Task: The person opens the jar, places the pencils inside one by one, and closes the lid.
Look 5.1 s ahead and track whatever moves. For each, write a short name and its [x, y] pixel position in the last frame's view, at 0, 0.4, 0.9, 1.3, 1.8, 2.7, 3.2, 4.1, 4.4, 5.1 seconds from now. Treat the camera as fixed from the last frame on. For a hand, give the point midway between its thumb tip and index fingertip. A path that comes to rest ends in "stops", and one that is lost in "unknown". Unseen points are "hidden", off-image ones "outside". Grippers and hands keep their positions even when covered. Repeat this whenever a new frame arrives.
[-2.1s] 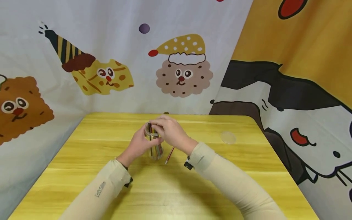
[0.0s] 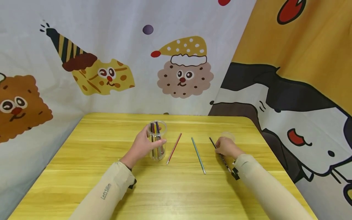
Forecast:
black pencil: [221, 156] [214, 145] [182, 81] [164, 110] [158, 128] hidden hidden hidden hidden hidden
right hand: [218, 150] [211, 138] [187, 67] [165, 94] [155, 115] [153, 128] [152, 125] [193, 144] stops

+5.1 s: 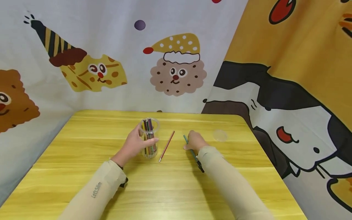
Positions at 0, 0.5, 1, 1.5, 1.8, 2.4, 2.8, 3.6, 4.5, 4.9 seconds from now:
teal pencil: [191, 150] [190, 150] [190, 150] [192, 152] [190, 153] [188, 116] [164, 101] [149, 122] [151, 132] [151, 133]
right hand: [187, 144] [187, 147] [187, 147] [186, 148] [186, 149] [187, 110] [169, 88] [147, 113] [150, 118] [149, 119]

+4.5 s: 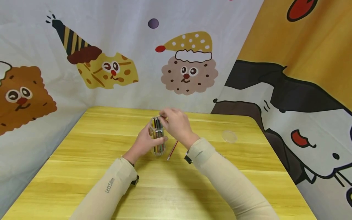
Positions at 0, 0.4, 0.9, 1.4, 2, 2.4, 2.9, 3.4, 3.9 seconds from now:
red pencil: [174, 146] [174, 146] [174, 146] [174, 146] [174, 146] [174, 146] [174, 146] [175, 145] [184, 141]
right hand: [160, 116] [159, 117] [159, 114] [159, 118] [159, 115] [185, 123] [187, 133] [185, 132] [183, 136]

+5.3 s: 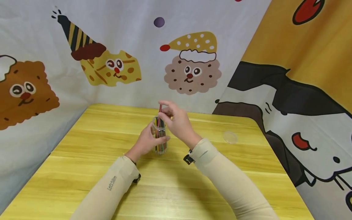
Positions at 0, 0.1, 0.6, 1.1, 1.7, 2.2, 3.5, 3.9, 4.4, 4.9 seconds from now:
red pencil: [160, 121] [160, 124] [160, 132] [159, 133] [159, 134] [159, 134] hidden hidden hidden hidden
right hand: [159, 108] [157, 111] [155, 117] [156, 117] [158, 119] [157, 119] [223, 135] [229, 139] [230, 140] [228, 137]

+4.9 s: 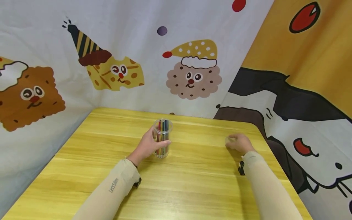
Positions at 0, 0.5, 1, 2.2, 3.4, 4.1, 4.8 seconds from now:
clear plastic jar: [162, 139] [162, 139] [162, 139] [162, 139] [167, 140] [171, 143] [172, 143]
clear round lid: [231, 142] [202, 117] [169, 122] [162, 125] [170, 126] [176, 129] [175, 129]
left hand: [167, 134] [167, 133] [168, 133] [168, 133] [174, 141] [178, 147] [178, 147]
right hand: [229, 141] [198, 117] [164, 123] [159, 129] [163, 127] [170, 133] [169, 131]

